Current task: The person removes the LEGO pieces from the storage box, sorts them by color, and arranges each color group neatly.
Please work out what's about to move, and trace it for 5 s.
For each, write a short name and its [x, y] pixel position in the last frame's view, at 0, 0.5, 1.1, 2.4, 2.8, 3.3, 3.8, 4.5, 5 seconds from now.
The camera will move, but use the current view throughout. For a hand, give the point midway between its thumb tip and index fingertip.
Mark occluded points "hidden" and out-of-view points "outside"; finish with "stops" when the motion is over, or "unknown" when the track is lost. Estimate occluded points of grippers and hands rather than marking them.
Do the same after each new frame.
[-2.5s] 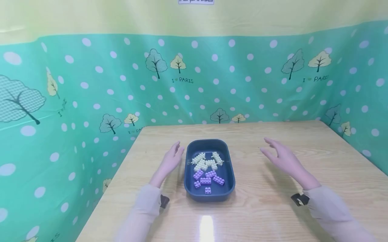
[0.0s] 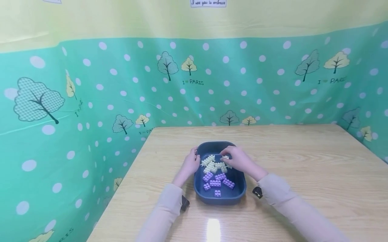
short cream LEGO brick: [220, 165] [220, 165] [219, 166] [218, 167] [217, 167] [218, 161] [223, 154] [235, 149] [243, 148]
right hand: [219, 158] [217, 161] [217, 164] [216, 169] [216, 168] [217, 162] [223, 153] [235, 148] [244, 148]

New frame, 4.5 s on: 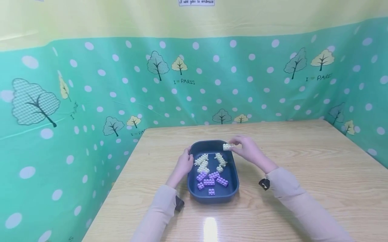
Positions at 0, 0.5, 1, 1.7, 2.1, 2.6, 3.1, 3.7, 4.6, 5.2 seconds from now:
short cream LEGO brick: [227, 147] [235, 146] [242, 145] [246, 150] [246, 152] [245, 155] stops
right hand: [227, 146] [236, 146] [243, 146] [248, 151] [248, 153] [247, 157] [245, 158] [244, 149] [220, 149] [210, 156]

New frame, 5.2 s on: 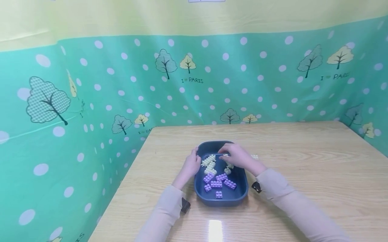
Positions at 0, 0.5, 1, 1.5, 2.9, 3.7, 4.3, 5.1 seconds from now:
long cream LEGO brick: [210, 168] [210, 168] [210, 168] [210, 168] [211, 168] [210, 167] [211, 165] [223, 156]
right hand: [217, 157] [211, 164] [210, 166] [212, 167] [212, 168] [212, 167] [212, 164] [226, 156]

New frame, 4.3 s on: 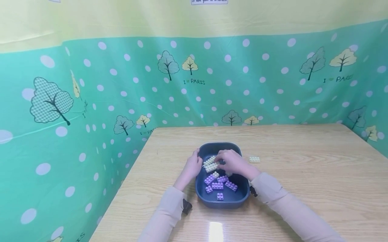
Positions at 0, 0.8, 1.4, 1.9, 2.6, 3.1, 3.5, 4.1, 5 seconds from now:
long cream LEGO brick: [212, 167] [225, 157] [235, 154] [245, 151] [255, 152] [261, 152] [268, 155] [272, 159] [270, 160]
right hand: [214, 166] [228, 158] [238, 154] [248, 152] [258, 153] [265, 153] [271, 155] [275, 159] [273, 162]

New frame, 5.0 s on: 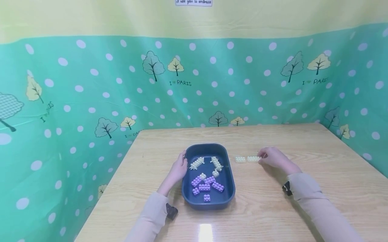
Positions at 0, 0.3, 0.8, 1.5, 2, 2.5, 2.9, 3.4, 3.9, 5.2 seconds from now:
cream LEGO brick with axle pegs: [197, 163] [197, 163] [197, 163] [197, 163] [197, 163] [197, 163] [199, 166] [200, 167] [201, 166] [231, 148]
right hand: [258, 161] [254, 154] [238, 143] [208, 149] [199, 158] [199, 163] [202, 166] [203, 166] [203, 165] [234, 148]

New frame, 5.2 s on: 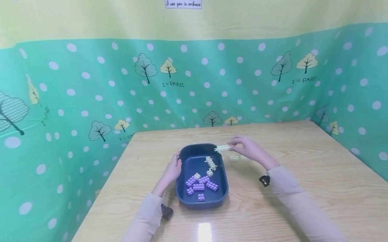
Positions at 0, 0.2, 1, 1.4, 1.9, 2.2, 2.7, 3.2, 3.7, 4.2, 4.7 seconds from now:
cream LEGO brick with axle pegs: [224, 148] [232, 146] [258, 148] [265, 151] [268, 155] stops
right hand: [227, 147] [236, 146] [264, 148] [270, 151] [273, 155] [272, 156] [271, 157] [270, 157] [270, 148] [248, 143] [225, 145]

